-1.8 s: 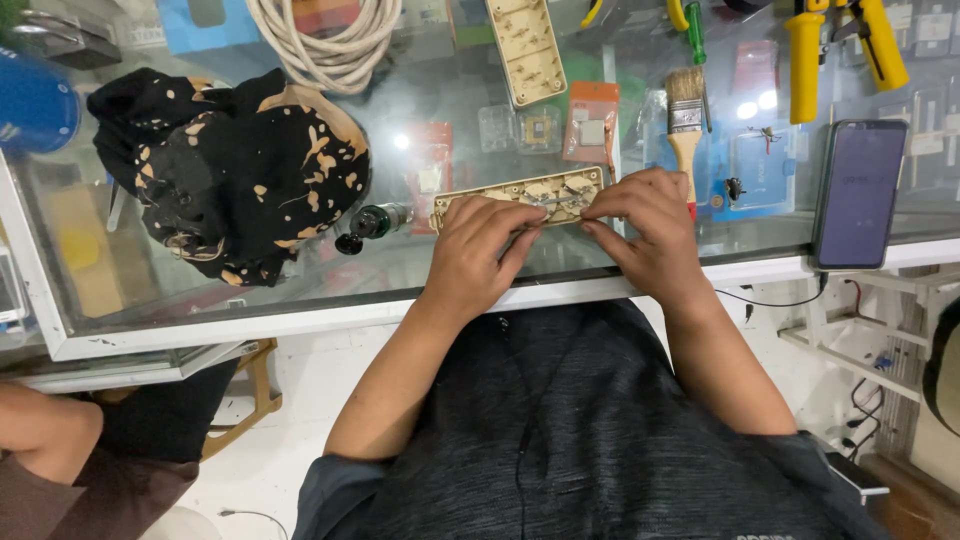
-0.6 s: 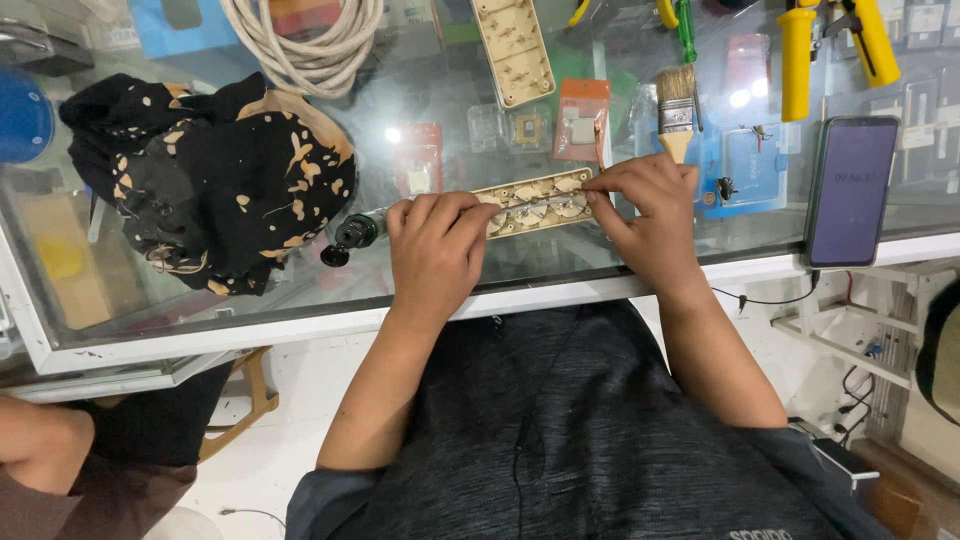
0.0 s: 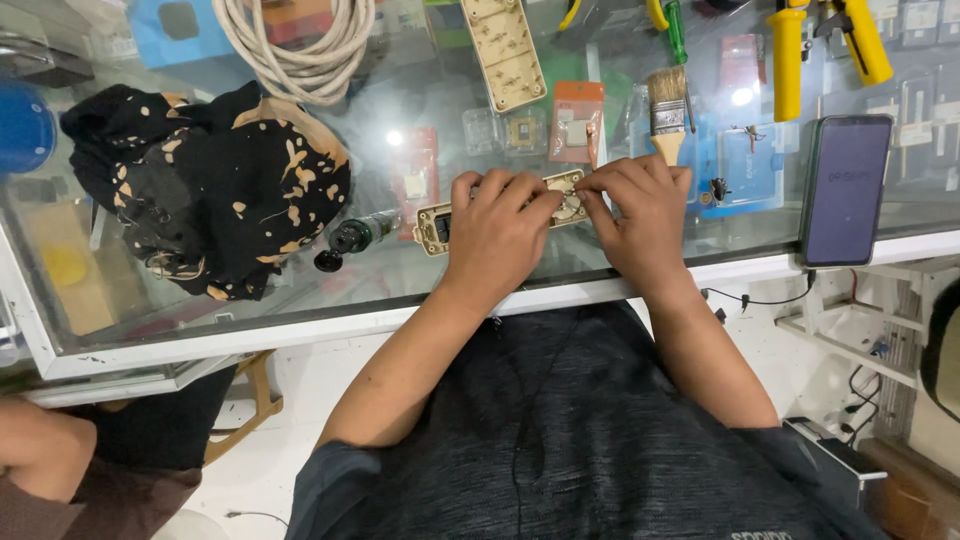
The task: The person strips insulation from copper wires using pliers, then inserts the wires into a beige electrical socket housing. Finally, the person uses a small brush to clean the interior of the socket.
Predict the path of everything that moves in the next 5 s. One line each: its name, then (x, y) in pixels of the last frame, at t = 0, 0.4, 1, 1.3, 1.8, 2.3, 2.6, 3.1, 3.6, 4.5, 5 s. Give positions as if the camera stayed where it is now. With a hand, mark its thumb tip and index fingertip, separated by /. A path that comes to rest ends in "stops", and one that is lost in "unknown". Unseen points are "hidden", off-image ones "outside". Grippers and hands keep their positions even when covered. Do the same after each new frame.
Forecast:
thin metal contact strip: (567, 191) (529, 204) (511, 204) (512, 203) (494, 208) (481, 204) (483, 203) (519, 202) (511, 204) stops
thin metal contact strip: (591, 145) (591, 145) (591, 145) (591, 145) (591, 145) (591, 145) (591, 145) (591, 145) (595, 147) (550, 237) (533, 224)
left hand: (544, 203)/(556, 199) (484, 236)/(488, 211) (473, 215)/(486, 208) (472, 202)/(484, 202) (429, 211)/(452, 186) (463, 239)/(465, 203) (464, 233)/(468, 198) (475, 257)/(482, 223) (464, 284)/(479, 270) (517, 276)/(523, 252) (473, 236)/(501, 229)
right hand: (579, 184)/(581, 188) (580, 189)/(578, 189) (553, 208)/(539, 199) (554, 209)/(540, 199) (551, 210)/(536, 203) (535, 223)/(513, 195) (529, 218)/(513, 198) (559, 225)/(554, 194) (594, 139)/(596, 129) (588, 209)/(588, 196) (566, 221)/(569, 218)

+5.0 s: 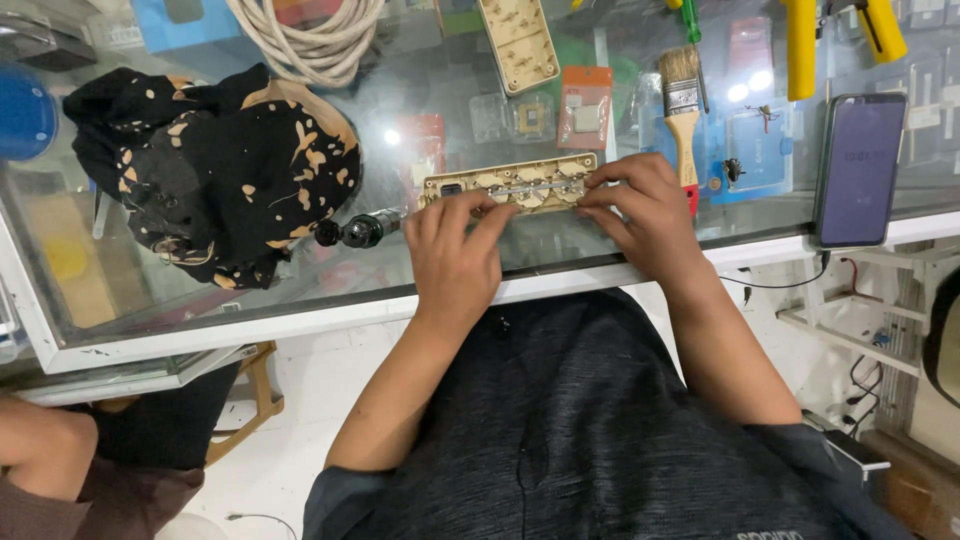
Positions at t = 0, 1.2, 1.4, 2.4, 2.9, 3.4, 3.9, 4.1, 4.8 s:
beige socket housing with black switch: (510, 186) (513, 185) (512, 185) (510, 189) (511, 188) (505, 192) (507, 193) (513, 196) (524, 209)
thin metal contact strip: (546, 207) (545, 189) (543, 189) (529, 193) (531, 192) (499, 199) (491, 201) (495, 205) (523, 213)
left hand: (486, 219)/(514, 211) (487, 207)/(514, 201) (490, 211)/(517, 206) (491, 206)/(510, 198) (492, 199)/(511, 199) (466, 242)/(459, 207) (470, 244)/(473, 202) (470, 251)/(472, 206) (519, 224)/(507, 203)
right hand: (579, 204)/(582, 200) (584, 189)/(576, 189) (584, 185)/(576, 187) (565, 215)/(551, 192) (562, 217)/(548, 194) (527, 217)/(509, 197) (526, 215)/(500, 196) (534, 212)/(508, 198) (535, 231)/(532, 198)

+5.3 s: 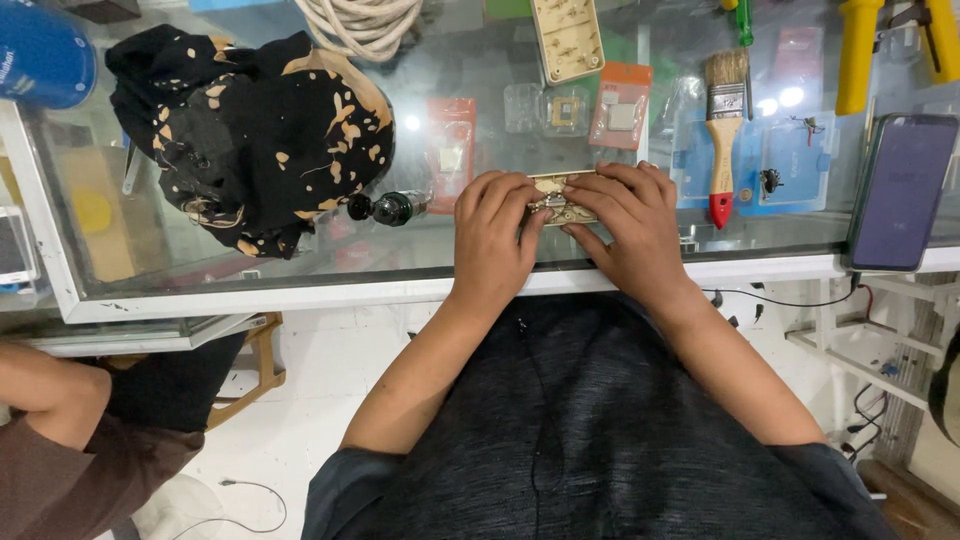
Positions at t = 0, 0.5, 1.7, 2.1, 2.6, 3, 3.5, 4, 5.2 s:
beige socket housing with black switch: (558, 198) (558, 199) (567, 195) (571, 193) (571, 193) (571, 193) (579, 201) (754, 200) (779, 183)
wooden brush with red tip: (725, 133) (725, 133) (725, 133) (725, 133) (738, 135) (691, 204) (506, 268) (674, 245) (705, 254)
thin metal contact strip: (554, 195) (554, 195) (554, 195) (554, 195) (554, 195) (554, 195) (554, 195) (795, 180) (821, 163)
thin metal contact strip: (554, 204) (555, 205) (584, 201) (591, 200) (591, 200) (591, 200) (591, 200) (766, 184) (789, 165)
left hand: (549, 207)/(540, 199) (539, 224)/(522, 187) (548, 241)/(572, 207) (545, 268)/(569, 239) (631, 292)/(663, 275) (702, 249)/(743, 211) (524, 300)/(499, 268) (668, 272)/(662, 240) (707, 244)/(715, 258)
right hand: (562, 219)/(564, 188) (566, 221)/(571, 185) (596, 250)/(601, 198) (666, 219)/(687, 182) (736, 203)/(742, 161) (729, 280)/(778, 224) (628, 232)/(648, 164) (840, 145)/(749, 96) (867, 106)/(742, 109)

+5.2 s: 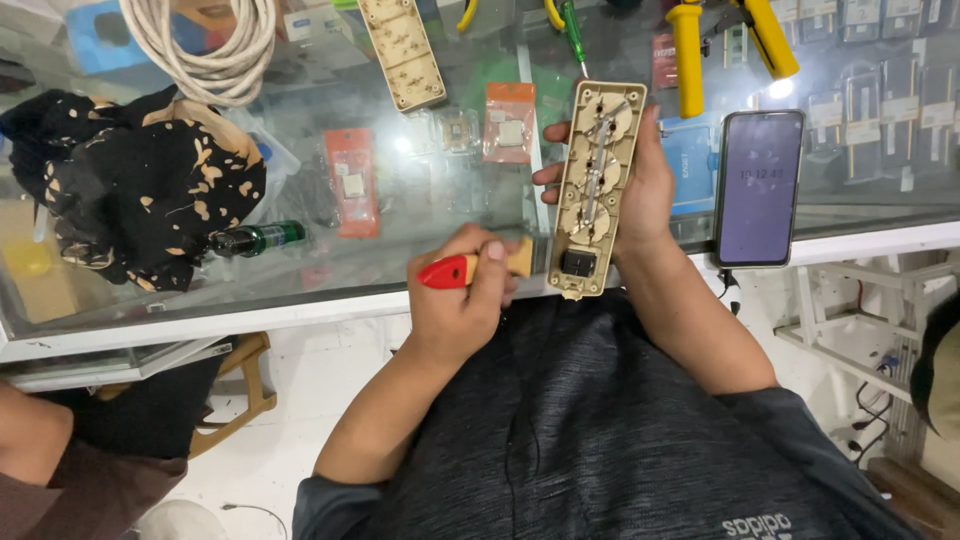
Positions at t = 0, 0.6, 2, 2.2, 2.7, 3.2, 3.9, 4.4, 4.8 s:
beige socket housing with black switch: (595, 187) (616, 170) (582, 229) (580, 233) (585, 226) (589, 234) (606, 212) (633, 195) (631, 190)
wooden brush with red tip: (507, 261) (562, 290) (562, 272) (546, 244) (560, 230) (547, 224) (579, 328) (554, 354) (568, 330)
thin metal contact strip: (594, 168) (611, 152) (573, 197) (572, 224) (578, 222) (577, 220) (597, 198) (634, 171) (629, 172)
thin metal contact strip: (603, 170) (621, 155) (585, 198) (583, 226) (590, 225) (589, 223) (610, 204) (646, 179) (641, 179)
left hand: (502, 252)/(521, 265) (563, 288)/(566, 287) (559, 279)/(568, 289) (540, 265)/(556, 271) (555, 238)/(570, 243) (544, 246)/(562, 241) (591, 312)/(585, 318) (548, 355)/(541, 368) (557, 350)/(580, 336)
right hand: (661, 109)/(565, 119) (677, 102)/(640, 61) (633, 152)/(567, 122) (639, 147)/(563, 117) (653, 149)/(579, 107) (652, 168)/(578, 123) (677, 156)/(614, 103) (716, 124)/(633, 87) (715, 124)/(640, 65)

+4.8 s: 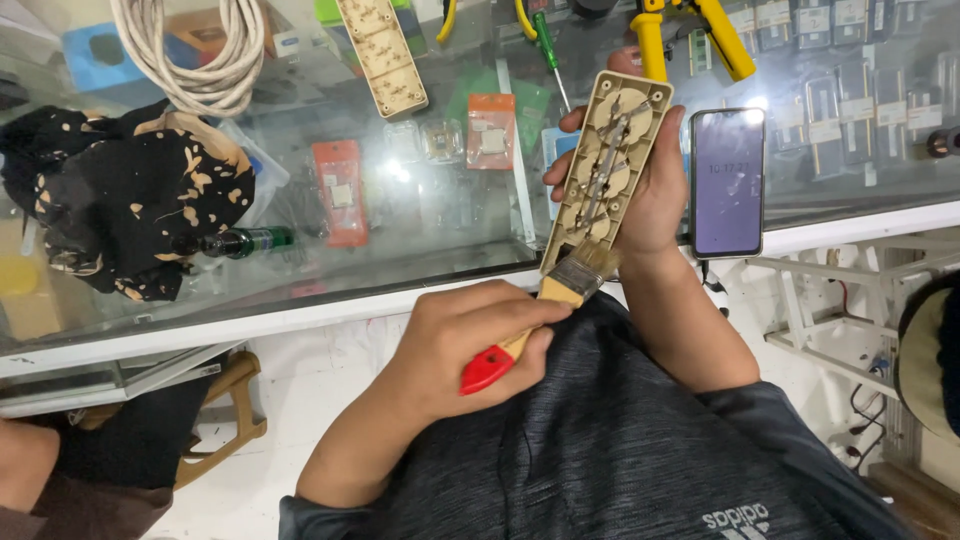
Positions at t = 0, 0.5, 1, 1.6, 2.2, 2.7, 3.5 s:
beige socket housing with black switch: (607, 177) (621, 182) (621, 176) (616, 183) (632, 180) (668, 182) (673, 166)
wooden brush with red tip: (550, 305) (530, 272) (552, 289) (556, 291) (561, 283) (585, 288) (508, 315)
thin metal contact strip: (606, 162) (618, 164) (617, 161) (609, 169) (635, 167) (676, 171) (682, 151)
thin metal contact strip: (617, 166) (628, 169) (627, 166) (618, 174) (643, 174) (681, 182) (691, 159)
left hand: (542, 327)/(563, 310) (536, 293)/(555, 279) (553, 310)/(575, 293) (550, 299)/(559, 292) (554, 297)/(559, 297) (584, 308)/(589, 285) (494, 328)/(510, 317)
right hand: (681, 111)/(611, 63) (705, 124)/(631, 75) (720, 122)/(628, 83) (699, 150)/(653, 74) (720, 157)/(684, 75) (763, 187)/(763, 93) (764, 113)/(730, 44)

